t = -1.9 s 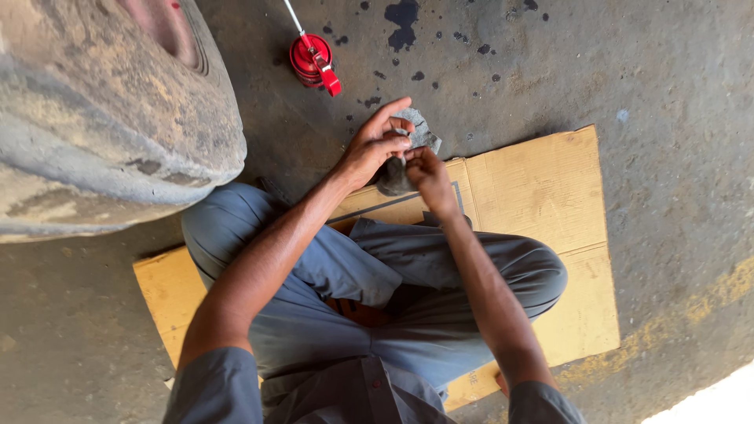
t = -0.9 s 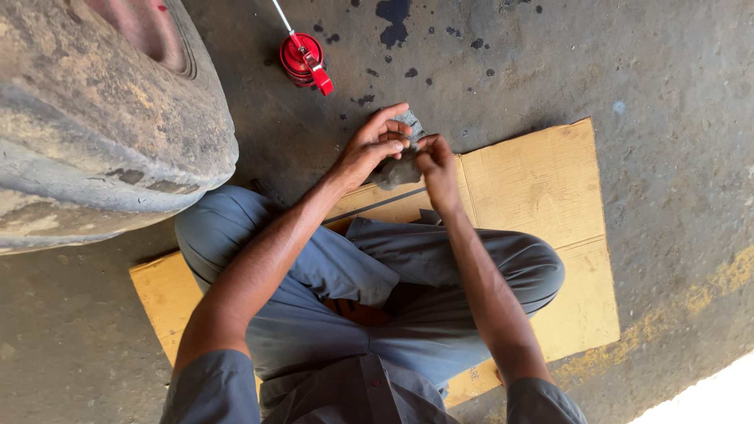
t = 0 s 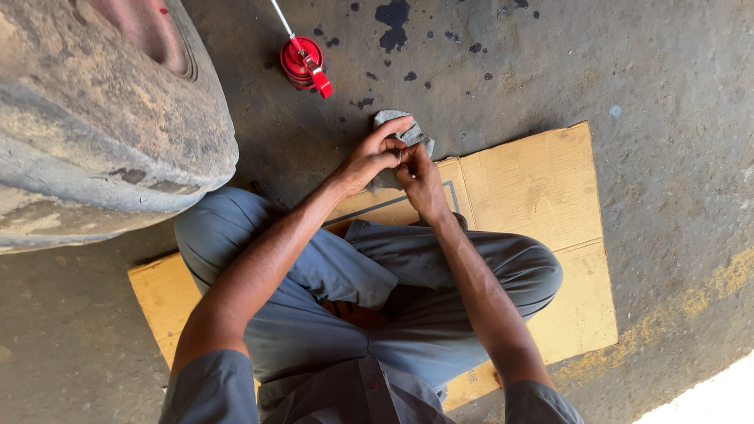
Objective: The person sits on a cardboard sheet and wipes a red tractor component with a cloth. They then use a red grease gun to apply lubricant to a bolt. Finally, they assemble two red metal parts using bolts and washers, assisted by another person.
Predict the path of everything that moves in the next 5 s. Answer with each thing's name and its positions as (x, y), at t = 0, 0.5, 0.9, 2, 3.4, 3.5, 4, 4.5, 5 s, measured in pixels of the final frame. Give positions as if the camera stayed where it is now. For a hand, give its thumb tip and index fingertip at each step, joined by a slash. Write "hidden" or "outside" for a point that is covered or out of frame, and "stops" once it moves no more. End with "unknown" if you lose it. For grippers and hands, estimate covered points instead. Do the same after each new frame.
grey cloth rag: (403, 137) (400, 154) (397, 142) (397, 137) (402, 136) (404, 136) (408, 138) (410, 152) (407, 147)
left hand: (395, 158)/(407, 120) (399, 153)/(408, 117) (397, 159)/(406, 128) (399, 156)/(400, 162) (399, 157)/(404, 145) (399, 157)/(404, 147) (399, 159)/(399, 155) (400, 145)/(405, 150) (403, 152)/(403, 146)
right hand: (405, 167)/(405, 161) (418, 150)/(413, 142) (405, 161)/(407, 154) (409, 157)/(408, 148) (404, 164)/(412, 146) (405, 165)/(413, 147) (404, 165)/(411, 150) (422, 161)/(427, 148) (416, 158)/(422, 136)

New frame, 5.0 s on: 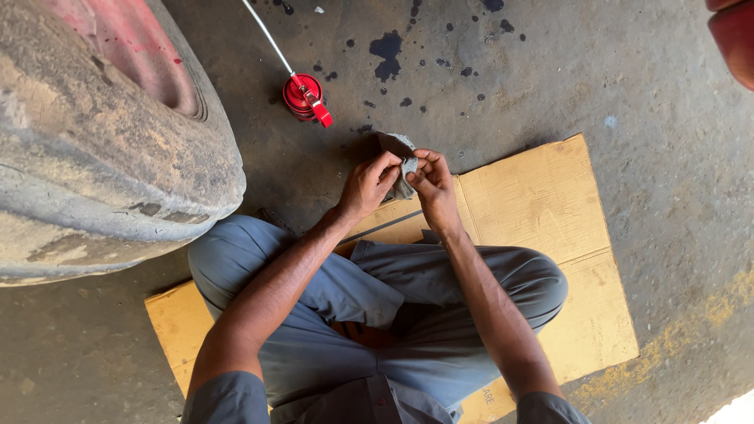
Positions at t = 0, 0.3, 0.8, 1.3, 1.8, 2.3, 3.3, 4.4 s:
grey cloth rag: (402, 164) (400, 156) (395, 158) (393, 164) (410, 188) (402, 177) (400, 180) (406, 176)
right hand: (410, 174)/(415, 153) (405, 181)/(414, 159) (400, 185)/(404, 168) (405, 181)/(407, 167) (430, 172)/(423, 166) (415, 174)/(414, 167) (404, 177)/(407, 169) (418, 171)/(412, 164)

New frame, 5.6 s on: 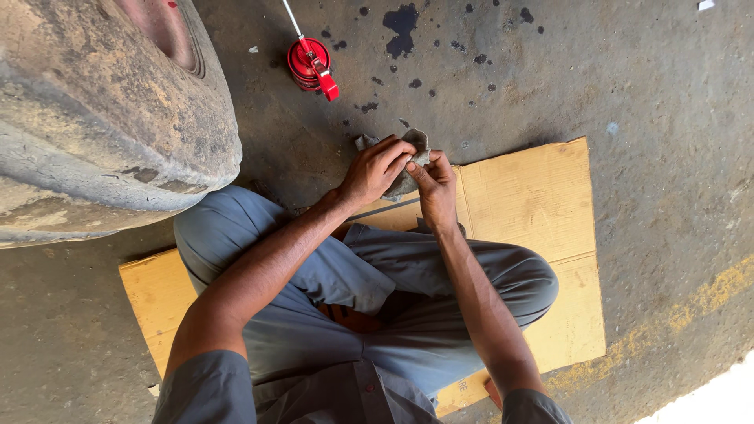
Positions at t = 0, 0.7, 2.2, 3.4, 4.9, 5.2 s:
grey cloth rag: (408, 165) (405, 165) (405, 161) (419, 152) (411, 148) (393, 164)
left hand: (407, 155)/(410, 151) (407, 158)/(409, 154) (407, 156)/(408, 154) (409, 150)/(413, 152) (382, 158)/(390, 105) (382, 163)/(389, 108)
right hand: (411, 166)/(416, 158) (409, 168)/(413, 160) (412, 164)/(414, 157) (438, 152)/(431, 148) (401, 176)/(401, 167) (386, 180)/(387, 167)

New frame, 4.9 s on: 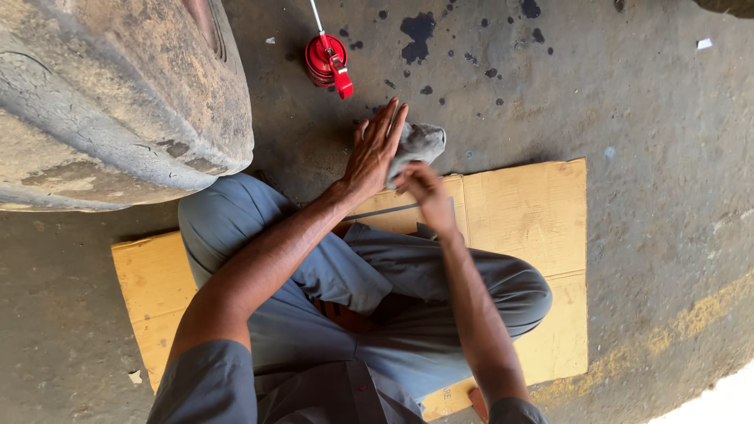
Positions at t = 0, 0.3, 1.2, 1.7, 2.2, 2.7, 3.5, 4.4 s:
grey cloth rag: (417, 150) (398, 164) (411, 174) (431, 145) (425, 147) (424, 182) (400, 168) (420, 190)
left hand: (387, 158)/(400, 106) (386, 164)/(398, 109) (400, 165)/(426, 136) (392, 173)/(414, 161) (395, 184)/(412, 170) (419, 191)/(407, 186) (413, 206)/(405, 203) (419, 213)/(413, 211)
right hand: (405, 177)/(406, 168) (391, 179)/(392, 167) (402, 172)/(404, 171) (399, 173)/(399, 165) (403, 166)/(403, 160) (433, 156)/(431, 154) (403, 182)/(405, 177) (409, 177)/(404, 175)

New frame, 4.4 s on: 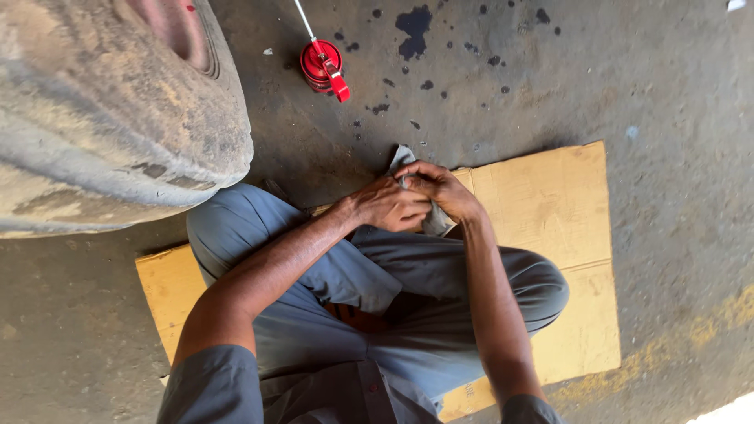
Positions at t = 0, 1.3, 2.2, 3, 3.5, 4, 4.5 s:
grey cloth rag: (418, 192) (398, 159) (384, 163) (379, 152) (376, 148) (376, 151) (380, 145)
left hand: (420, 215)/(414, 213) (389, 147)/(395, 143) (382, 144)/(391, 146) (374, 137)/(380, 132) stops
right hand: (406, 180)/(401, 178) (407, 168)/(409, 138) (382, 191)/(401, 148) outside outside outside outside

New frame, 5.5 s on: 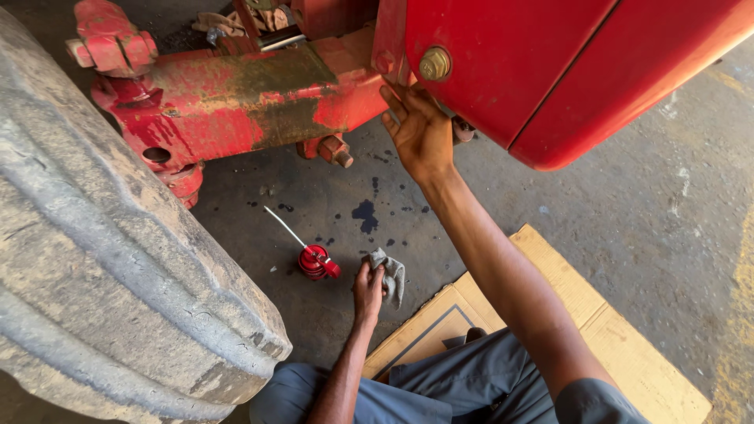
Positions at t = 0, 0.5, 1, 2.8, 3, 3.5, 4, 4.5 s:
grey cloth rag: (388, 273) (386, 273) (390, 280) (428, 291) (419, 294) (414, 278) (392, 280) (398, 284)
left hand: (380, 266)/(383, 262) (379, 268)/(383, 263) (382, 275)/(384, 271) (420, 304)/(416, 286) (419, 304)/(413, 303) (415, 292)/(419, 288) (390, 296)/(391, 291) (397, 305)/(396, 296)
right hand: (412, 94)/(414, 88) (387, 170)/(374, 166) (411, 288)/(406, 288) (418, 281)/(414, 275) (421, 295)/(421, 291) (419, 288)/(418, 284) (398, 288)/(403, 282) (402, 295)/(409, 287)

